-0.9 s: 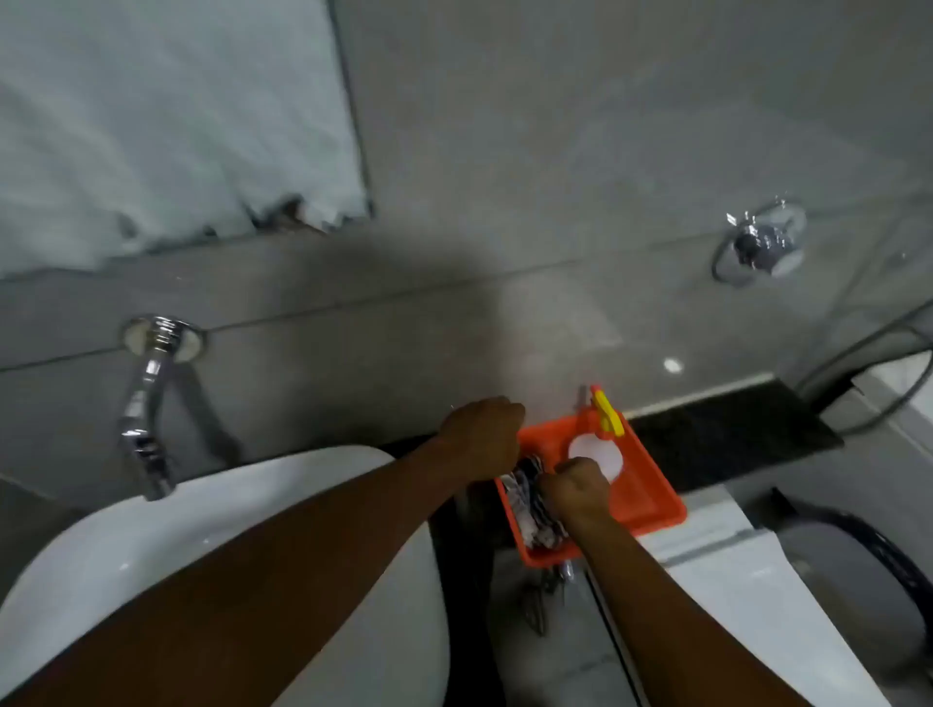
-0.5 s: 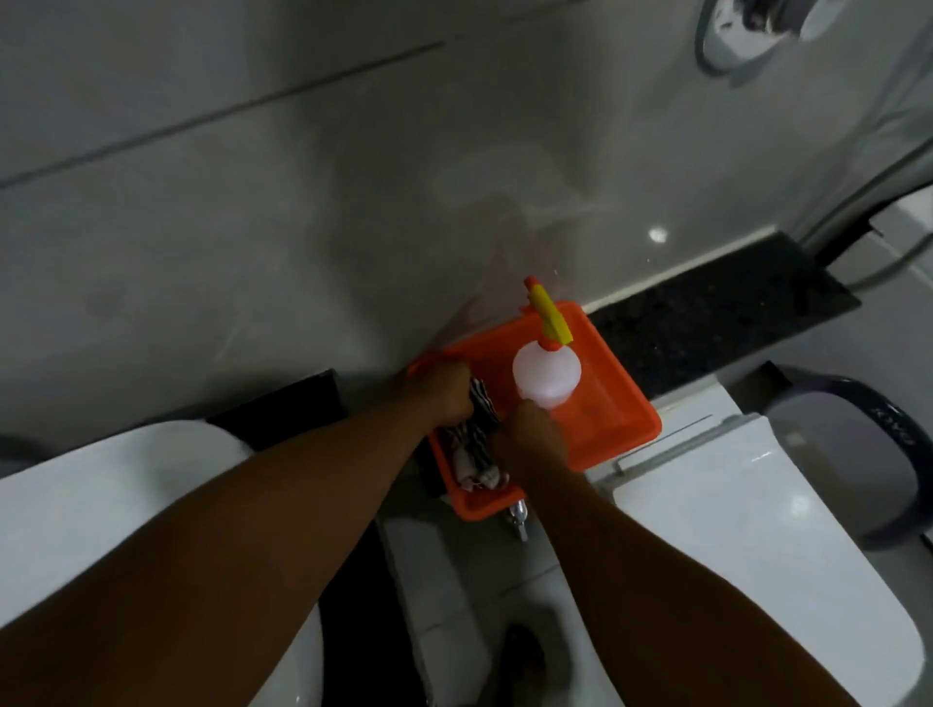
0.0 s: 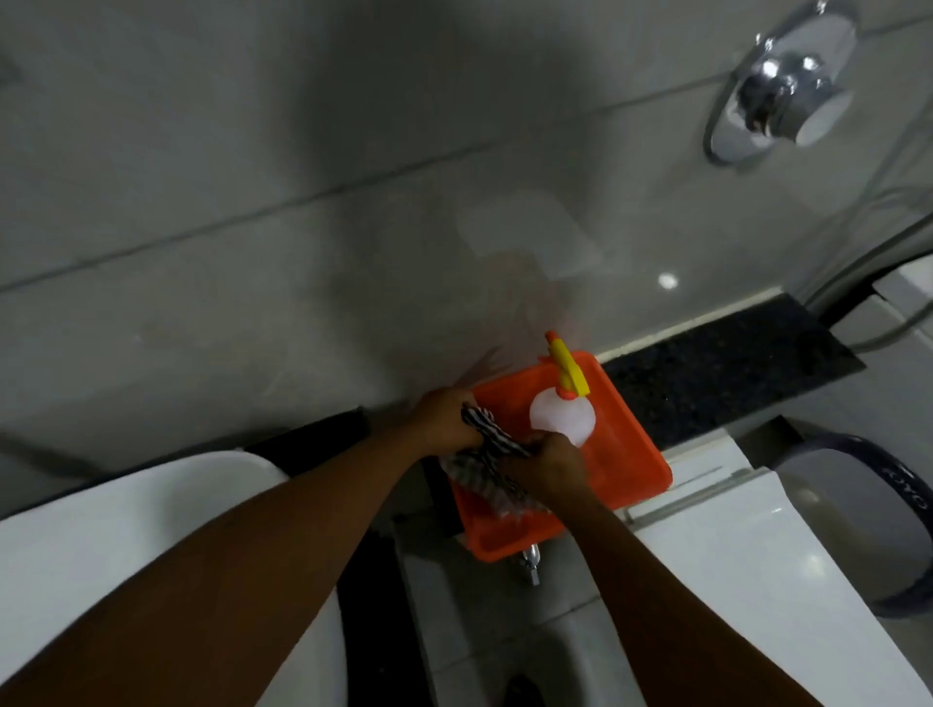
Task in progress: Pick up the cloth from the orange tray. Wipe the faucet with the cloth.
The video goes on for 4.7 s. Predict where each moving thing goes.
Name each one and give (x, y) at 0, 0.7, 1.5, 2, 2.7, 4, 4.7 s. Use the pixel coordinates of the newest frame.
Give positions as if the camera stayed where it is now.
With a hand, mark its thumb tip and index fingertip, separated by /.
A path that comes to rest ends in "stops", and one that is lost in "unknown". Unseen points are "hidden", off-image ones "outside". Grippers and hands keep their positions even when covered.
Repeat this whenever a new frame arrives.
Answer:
striped checkered cloth: (490, 461) outside outside outside outside outside outside
left hand: (479, 442)/(472, 432) outside outside outside outside outside outside
right hand: (501, 454)/(510, 454) outside outside outside outside (2, 316)/outside outside

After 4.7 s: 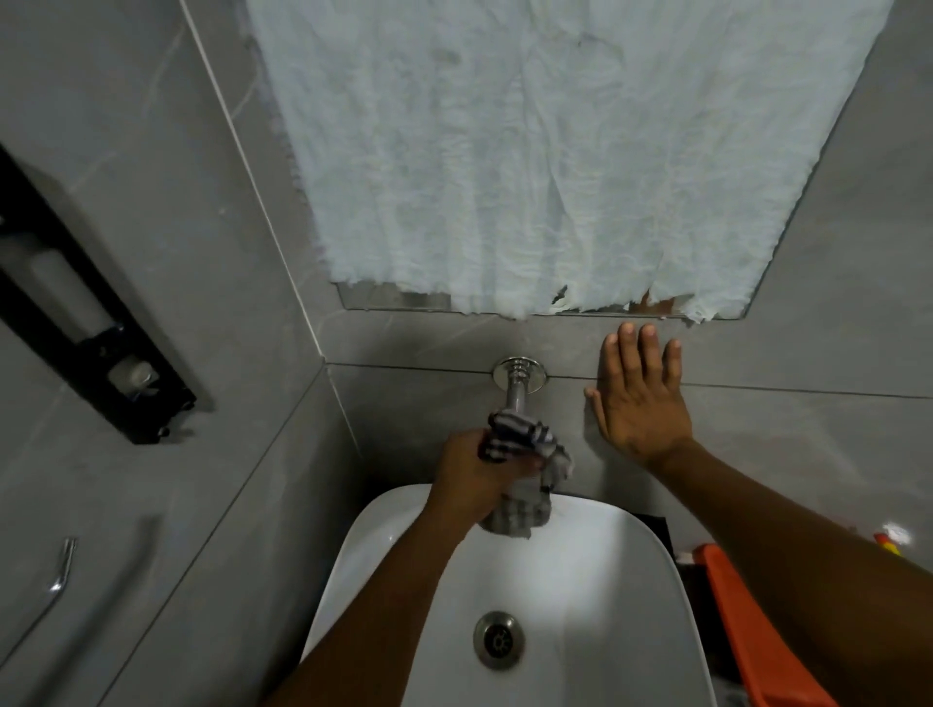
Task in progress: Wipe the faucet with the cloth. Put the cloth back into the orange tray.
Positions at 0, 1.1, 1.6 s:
striped checkered cloth: (523, 469) (676, 595) (800, 625)
left hand: (535, 458)/(526, 458) (645, 555)/(634, 545) (804, 578)/(789, 566)
right hand: (593, 387)/(616, 331) (729, 585)/(710, 587) (808, 668)/(795, 658)

